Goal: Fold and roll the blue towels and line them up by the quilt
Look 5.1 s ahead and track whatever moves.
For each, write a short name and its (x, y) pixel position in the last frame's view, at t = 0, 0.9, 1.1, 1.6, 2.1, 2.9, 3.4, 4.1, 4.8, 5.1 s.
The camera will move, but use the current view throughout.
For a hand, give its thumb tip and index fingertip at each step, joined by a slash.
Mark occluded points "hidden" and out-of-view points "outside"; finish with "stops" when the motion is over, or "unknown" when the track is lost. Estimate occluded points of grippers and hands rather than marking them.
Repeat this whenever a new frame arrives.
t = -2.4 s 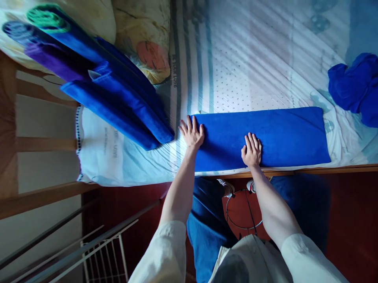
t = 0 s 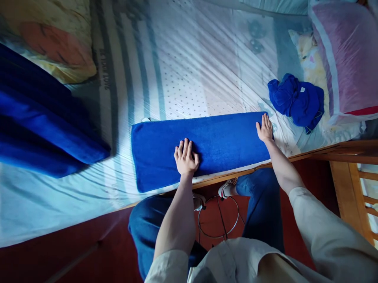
blue towel: (203, 149) (203, 149) (203, 149) (203, 149) (221, 149) (249, 206) outside hidden outside (235, 173)
left hand: (195, 153)/(192, 140) (197, 153)/(192, 140) (200, 160)/(196, 146) (207, 164)/(210, 160) (215, 117)/(218, 114) (222, 112)/(222, 108) unknown
right hand: (257, 123)/(262, 114) (256, 151)/(255, 143) (241, 171)/(237, 167) (222, 171)/(220, 172) (220, 169)/(222, 170) (264, 183)/(258, 177) (377, 223)/(354, 185) (355, 238)/(337, 201) (299, 192)/(292, 164) (305, 106)/(305, 84)

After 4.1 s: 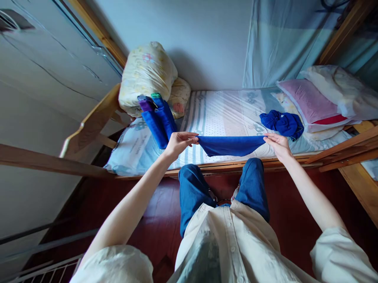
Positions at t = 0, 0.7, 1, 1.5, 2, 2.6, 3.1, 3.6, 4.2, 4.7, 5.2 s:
blue towel: (231, 145) (224, 151) (222, 118) (224, 138) (225, 144) (224, 145) (224, 148) (224, 149) (224, 148) (223, 147) (223, 145)
left hand: (200, 138)/(197, 135) (196, 133)/(194, 134) (195, 105)/(193, 104) (207, 150)/(207, 147) (206, 162)/(205, 158) (210, 150)/(209, 149) (211, 135)/(210, 135) (209, 133)/(209, 131) (207, 131)/(208, 132) (206, 129)/(207, 129) (218, 135)/(216, 131)
right hand: (261, 138)/(262, 134) (247, 132)/(250, 130) (244, 106)/(248, 103) (241, 147)/(241, 145) (240, 159)/(242, 158) (238, 147)/(238, 147) (237, 137)/(236, 136) (235, 133)/(234, 131) (236, 131)/(235, 130) (234, 129)/(234, 127) (226, 136)/(226, 130)

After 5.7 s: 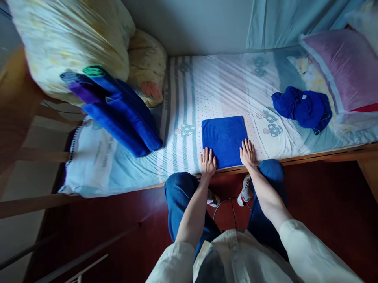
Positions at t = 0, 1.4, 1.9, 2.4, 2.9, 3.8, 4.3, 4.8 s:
left hand: (214, 157)/(211, 149) (202, 169)/(202, 166) (204, 166)/(205, 161) (203, 158)/(203, 157) (202, 161)/(202, 162) stops
right hand: (240, 148)/(241, 140) (249, 161)/(251, 161) (247, 159)/(247, 156) (248, 153)/(248, 151) (248, 155)/(249, 155) stops

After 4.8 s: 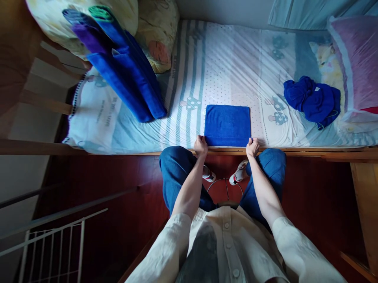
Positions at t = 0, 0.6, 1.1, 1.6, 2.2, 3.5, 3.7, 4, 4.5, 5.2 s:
left hand: (203, 136)/(203, 138) (203, 137)/(203, 137) (213, 145)/(214, 137) (205, 144)/(212, 137) (204, 145)/(209, 140) (201, 138)/(202, 139) (201, 138)/(202, 139) (202, 138)/(202, 139) (202, 138)/(202, 140) (208, 140)/(210, 137)
right hand: (250, 138)/(250, 139) (250, 139)/(251, 139) (243, 146)/(241, 139) (248, 145)/(244, 137) (249, 146)/(244, 141) (248, 138)/(248, 143) (247, 138)/(248, 143) (248, 138)/(248, 143) (248, 138)/(248, 143) (245, 138)/(243, 136)

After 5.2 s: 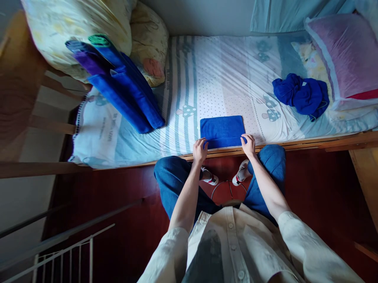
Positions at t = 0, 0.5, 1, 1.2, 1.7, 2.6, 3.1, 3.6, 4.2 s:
left hand: (206, 143)/(208, 140) (206, 150)/(210, 140) (203, 148)/(209, 141) (203, 148)/(208, 142) (200, 141)/(201, 139) (198, 142)/(199, 142) stops
right hand: (241, 137)/(239, 136) (240, 144)/(236, 138) (244, 143)/(238, 137) (244, 142)/(238, 137) (243, 136)/(243, 134) stops

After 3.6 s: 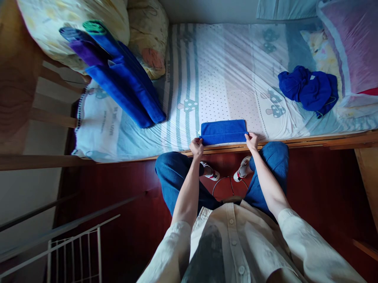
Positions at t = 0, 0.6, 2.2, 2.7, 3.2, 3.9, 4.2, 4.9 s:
left hand: (200, 138)/(201, 139) (201, 139)/(201, 138) (201, 137)/(203, 131) (201, 132)/(200, 133) (201, 135)/(200, 134) (206, 139)/(207, 141) (210, 138)/(209, 143) (203, 126)/(202, 128)
right hand: (245, 133)/(245, 134) (245, 134)/(245, 134) (243, 132)/(242, 127) unknown

